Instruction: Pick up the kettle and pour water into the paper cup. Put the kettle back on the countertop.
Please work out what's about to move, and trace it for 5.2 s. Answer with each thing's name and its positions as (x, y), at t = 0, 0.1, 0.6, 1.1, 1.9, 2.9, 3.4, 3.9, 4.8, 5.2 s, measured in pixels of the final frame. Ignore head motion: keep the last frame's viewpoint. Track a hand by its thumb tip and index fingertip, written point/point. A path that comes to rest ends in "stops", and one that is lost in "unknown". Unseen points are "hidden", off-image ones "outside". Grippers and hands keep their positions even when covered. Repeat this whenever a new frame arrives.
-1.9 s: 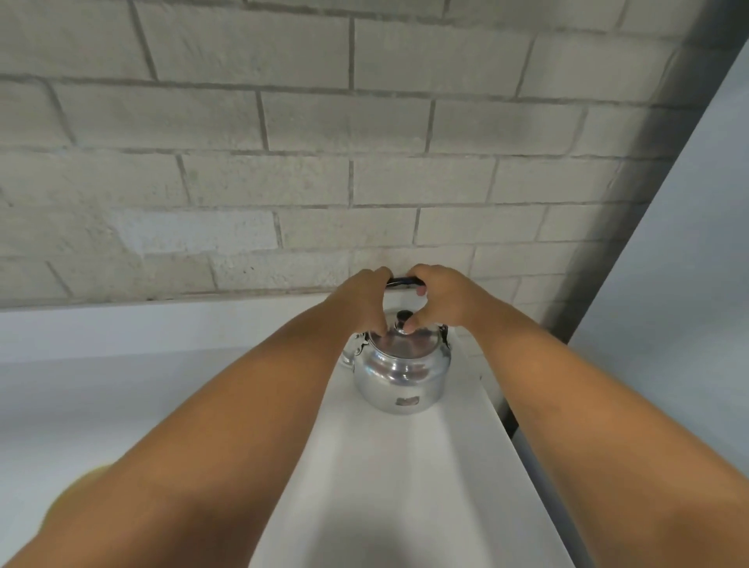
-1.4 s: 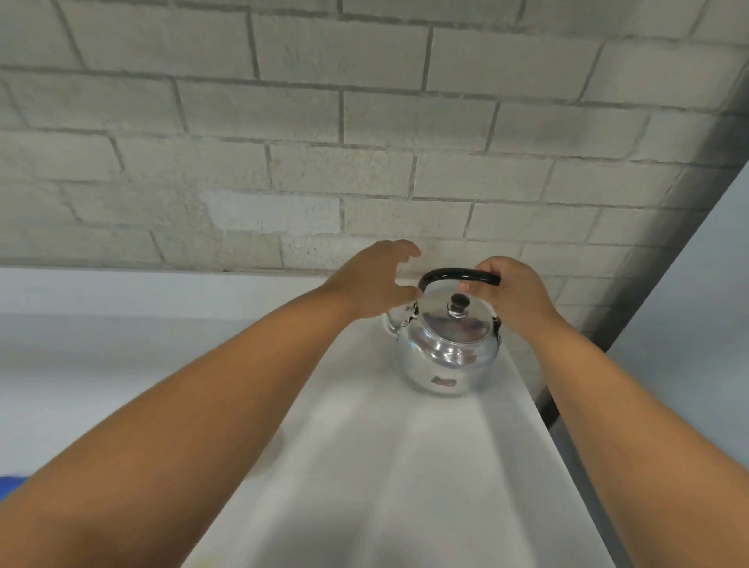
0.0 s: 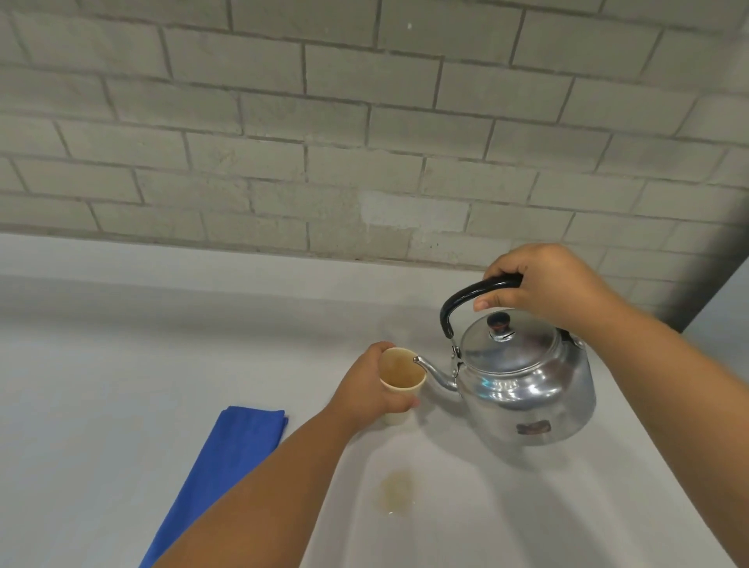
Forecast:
silver kettle with black handle: (523, 381) (525, 379) (527, 380) (527, 378) (531, 379) (526, 386) (557, 370) (593, 346) (562, 318) (557, 319)
left hand: (420, 406)/(402, 351) (420, 406)/(401, 351) (420, 406)/(401, 353) (420, 406)/(402, 352) (419, 406)/(402, 353) (426, 411)/(408, 346) (529, 294)/(517, 258) (578, 276)/(570, 267) (547, 273)/(542, 270) (543, 274)/(538, 264)
right hand: (470, 310)/(479, 290) (467, 309)/(476, 289) (457, 308)/(470, 290) (454, 308)/(467, 289) (453, 306)/(463, 285) (480, 312)/(495, 293) (533, 293)/(555, 281) (613, 284)/(605, 266) (591, 271)/(578, 275) (580, 273)/(565, 266)

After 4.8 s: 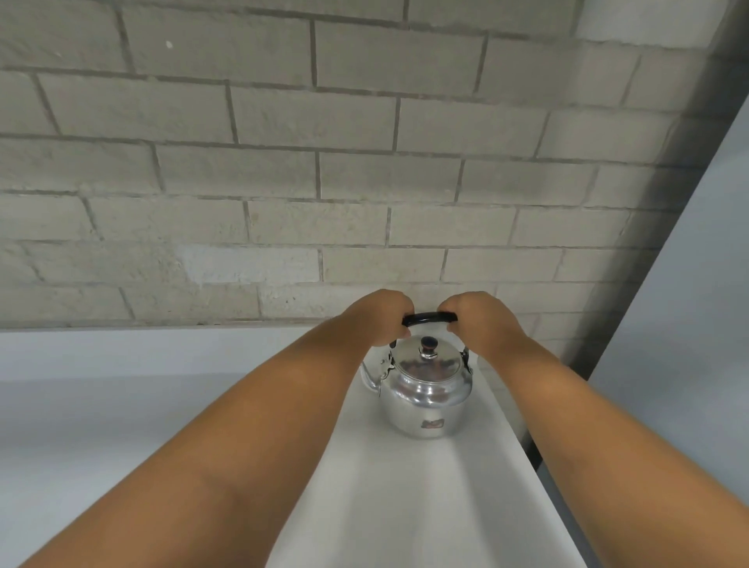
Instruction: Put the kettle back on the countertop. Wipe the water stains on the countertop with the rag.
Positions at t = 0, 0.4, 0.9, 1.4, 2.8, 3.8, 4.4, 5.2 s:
silver kettle with black handle: (426, 388) (424, 387) (406, 394) stops
left hand: (408, 330)/(406, 325) (407, 330)/(405, 317) (234, 376)/(234, 343) outside outside outside outside outside
right hand: (461, 322)/(448, 328) (452, 324)/(439, 315) (283, 337)/(277, 324) outside outside outside outside outside

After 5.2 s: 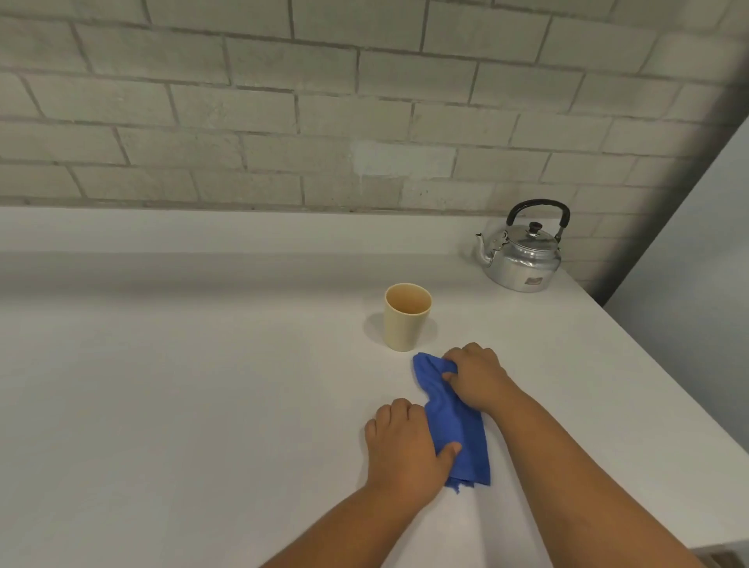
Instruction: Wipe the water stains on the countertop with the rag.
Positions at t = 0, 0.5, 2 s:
blue folded rag: (454, 422) (456, 413) (247, 371)
left hand: (457, 434)/(425, 417) (443, 435)/(428, 426) (219, 406)/(200, 400)
right hand: (446, 370)/(445, 360) (455, 369)/(462, 357) (261, 313)/(254, 312)

